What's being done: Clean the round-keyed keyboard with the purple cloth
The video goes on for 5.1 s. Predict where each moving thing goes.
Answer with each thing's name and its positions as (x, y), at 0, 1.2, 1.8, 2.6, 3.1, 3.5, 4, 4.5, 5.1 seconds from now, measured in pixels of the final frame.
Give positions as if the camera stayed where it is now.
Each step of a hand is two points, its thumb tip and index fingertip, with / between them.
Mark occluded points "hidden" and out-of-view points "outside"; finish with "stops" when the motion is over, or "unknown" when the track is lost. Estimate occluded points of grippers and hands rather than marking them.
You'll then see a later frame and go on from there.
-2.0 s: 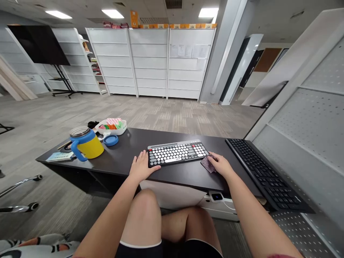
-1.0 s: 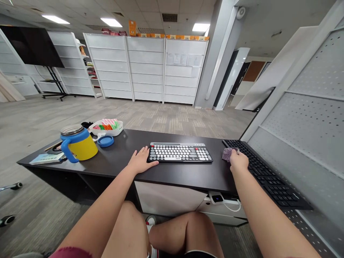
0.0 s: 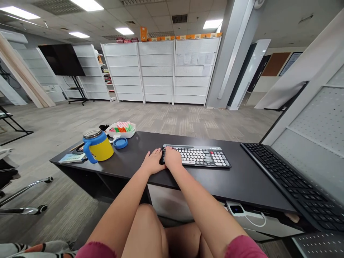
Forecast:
purple patterned cloth: hidden hidden hidden hidden (166, 160) (175, 161) (194, 163) (229, 154) (206, 154)

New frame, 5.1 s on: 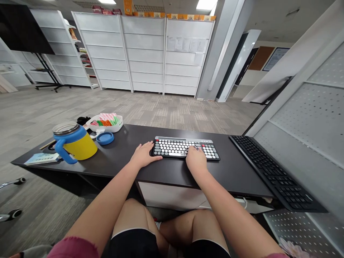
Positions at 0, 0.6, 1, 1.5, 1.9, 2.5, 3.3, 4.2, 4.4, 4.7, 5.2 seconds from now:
purple patterned cloth: (197, 148) (175, 150) (180, 149) (182, 152) (179, 152) (178, 152) (177, 151) (178, 152) (186, 149) (219, 147) (204, 148)
right hand: (193, 153)/(190, 152) (181, 153)/(176, 151) (185, 152)/(181, 150) (185, 154)/(181, 148) (179, 153)/(176, 148) (180, 153)/(175, 148) (179, 154)/(175, 148) (181, 153)/(176, 149) (188, 148)/(184, 147) (217, 148)/(214, 146) (203, 148)/(200, 148)

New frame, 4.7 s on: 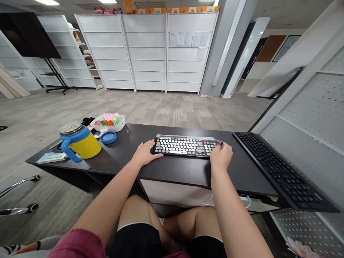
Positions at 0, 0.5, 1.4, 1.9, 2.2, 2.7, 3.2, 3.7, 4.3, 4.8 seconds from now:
purple patterned cloth: (221, 145) (205, 146) (194, 149) (200, 145) (208, 150) (199, 154) (191, 157) (199, 186) (217, 153) hidden
right hand: (218, 145)/(216, 143) (205, 145)/(201, 146) (197, 153)/(196, 146) (205, 148)/(203, 141) (213, 152)/(213, 146) (200, 155)/(199, 149) (193, 162)/(191, 155) (205, 193)/(195, 181) (224, 157)/(221, 152) (202, 159)/(200, 153)

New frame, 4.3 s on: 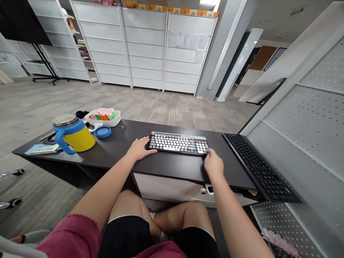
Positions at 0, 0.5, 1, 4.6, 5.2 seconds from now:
purple patterned cloth: (207, 152) hidden hidden (168, 165) (166, 166)
left hand: (157, 151)/(152, 139) (156, 151)/(152, 139) (148, 144)/(153, 141) stops
right hand: (213, 155)/(211, 151) (194, 156)/(192, 151) (160, 155)/(160, 148) (185, 252)/(189, 249) (165, 177)/(162, 166)

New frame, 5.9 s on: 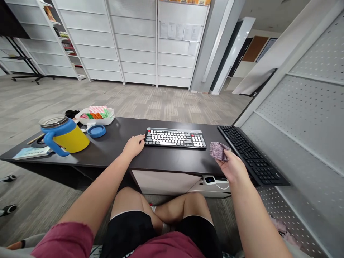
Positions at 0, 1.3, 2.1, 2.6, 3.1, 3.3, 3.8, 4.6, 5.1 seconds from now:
purple patterned cloth: (218, 150) (186, 164) (188, 162) (196, 164) (195, 163) (200, 163) (195, 164) (186, 166) (186, 166)
left hand: (142, 140)/(147, 137) (143, 140)/(148, 138) (143, 140)/(148, 138) (142, 141)/(146, 139) (142, 141)/(146, 140) (142, 140)/(144, 138) (184, 167)/(189, 162) (171, 168)/(175, 164) (170, 166)/(174, 164)
right hand: (222, 149)/(222, 149) (189, 161)/(187, 159) (192, 168)/(190, 168) (201, 152)/(201, 157) (206, 160)/(209, 159) (213, 158)/(215, 155) (206, 167)/(202, 162) (199, 172)/(196, 171) (200, 173)/(199, 171)

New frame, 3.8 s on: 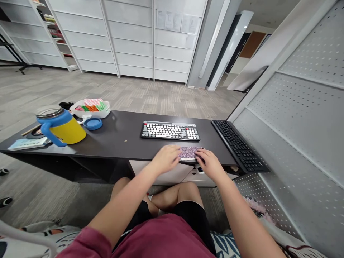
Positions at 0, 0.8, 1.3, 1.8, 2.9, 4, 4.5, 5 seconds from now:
purple patterned cloth: (188, 153) (179, 155) (179, 155) (179, 154) (180, 154) (180, 155) (180, 155) (182, 155)
left hand: (177, 157)/(182, 152) (165, 158)/(169, 155) (165, 156)/(168, 155) (165, 153)/(167, 155) (166, 156)/(168, 156) (165, 159)/(165, 160) (169, 163)/(170, 161) (176, 162)/(177, 153)
right hand: (198, 157)/(194, 153) (192, 162)/(189, 161) (192, 162)/(191, 161) (194, 157)/(193, 159) (197, 160)/(195, 162) (196, 163)/(194, 163) (197, 163)/(195, 163) (186, 161)/(185, 151)

